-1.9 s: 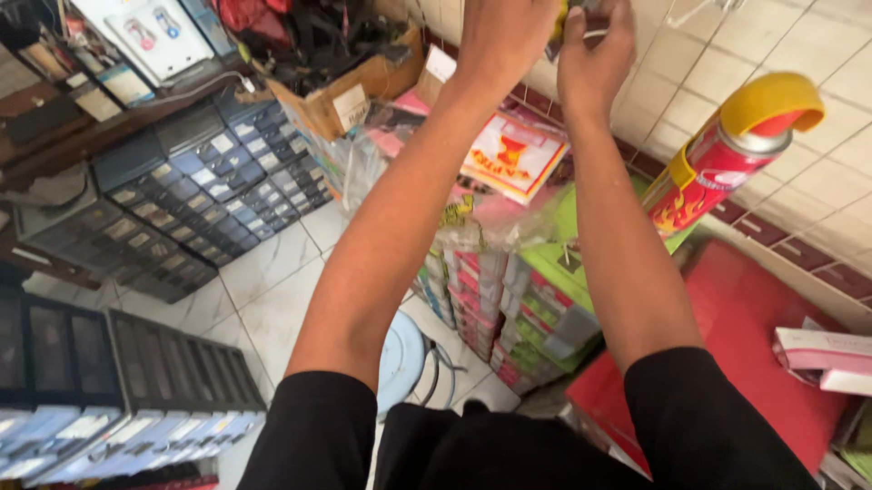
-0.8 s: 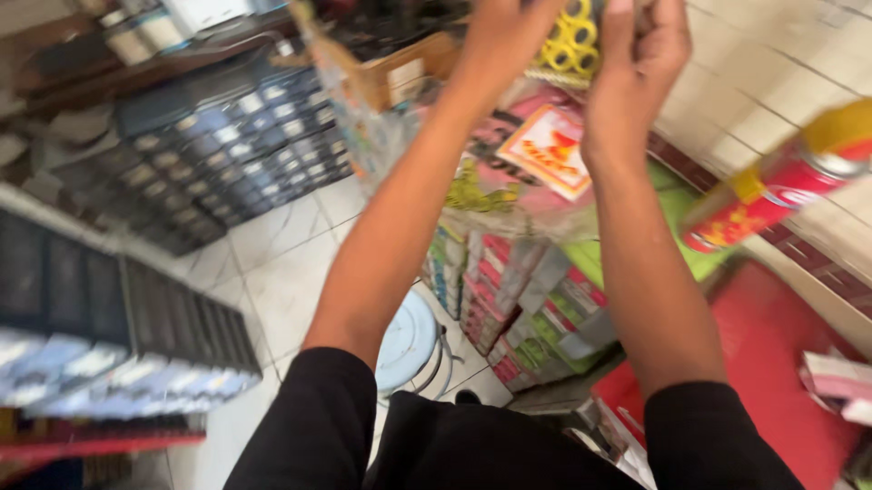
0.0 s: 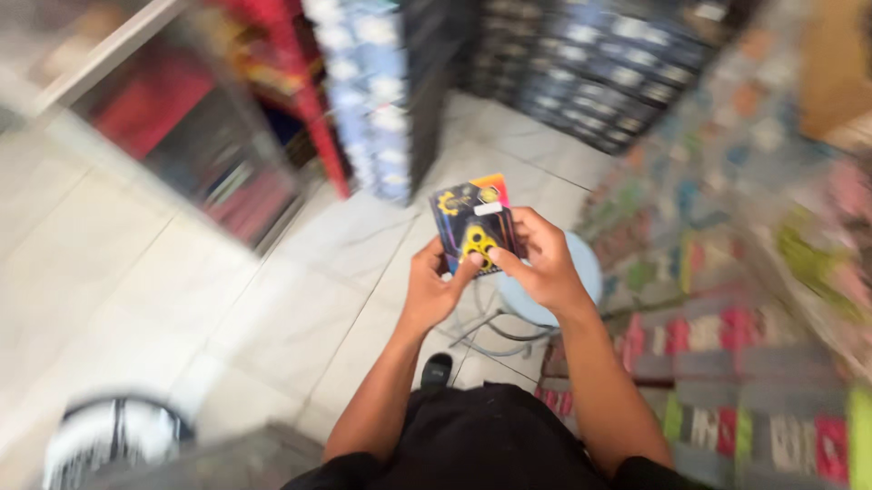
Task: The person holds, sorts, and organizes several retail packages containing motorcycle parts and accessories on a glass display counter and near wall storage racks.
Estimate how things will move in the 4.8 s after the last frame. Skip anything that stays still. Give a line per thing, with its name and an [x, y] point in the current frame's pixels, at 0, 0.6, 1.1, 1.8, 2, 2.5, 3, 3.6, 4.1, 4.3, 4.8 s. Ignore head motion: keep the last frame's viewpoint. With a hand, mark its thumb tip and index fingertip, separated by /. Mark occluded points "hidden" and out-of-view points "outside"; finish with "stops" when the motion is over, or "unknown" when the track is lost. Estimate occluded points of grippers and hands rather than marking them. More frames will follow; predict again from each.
blister pack of yellow roller weights: [476, 227] [301, 430] outside outside outside outside outside outside outside outside outside
left hand: [478, 259]/[477, 245] [314, 459]/[303, 441] outside outside outside outside outside outside outside outside outside
right hand: [491, 255]/[491, 225] [324, 442]/[309, 417] outside outside outside outside outside outside outside outside outside

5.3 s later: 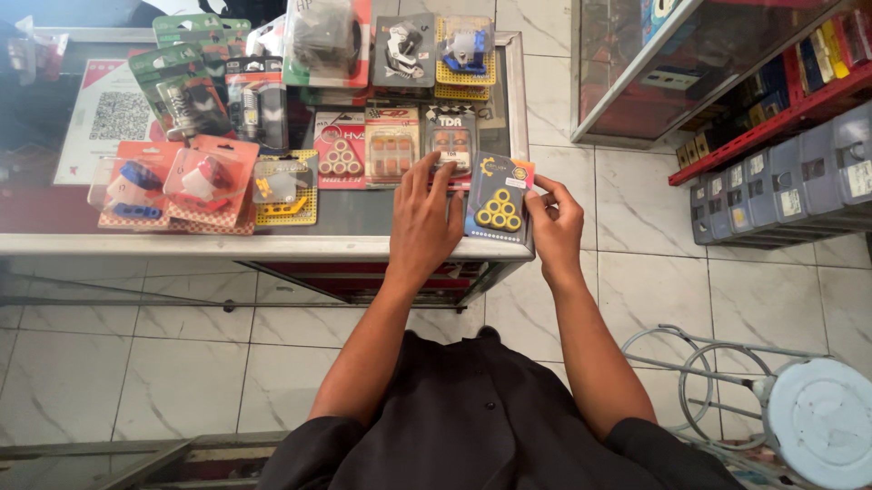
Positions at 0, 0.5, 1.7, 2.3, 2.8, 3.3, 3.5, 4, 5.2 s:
blister pack of yellow roller weights: [500, 199] [499, 197] [498, 172] [504, 179] [483, 187] [483, 188] [481, 188] [476, 198] [499, 167]
left hand: [457, 198]/[449, 163] [458, 196]/[450, 164] [458, 196]/[417, 163] [444, 192]/[414, 164] [438, 199]/[414, 172] [431, 192]/[404, 175] [422, 192]/[399, 176] [416, 194]/[395, 179] [461, 191]/[464, 165]
right hand: [528, 195]/[532, 178] [528, 199]/[532, 185] [522, 162]/[531, 148] [530, 167]/[535, 150] [507, 168]/[509, 147] [509, 170]/[508, 148] [508, 171]/[507, 149] [499, 178]/[496, 153] [530, 158]/[534, 138]

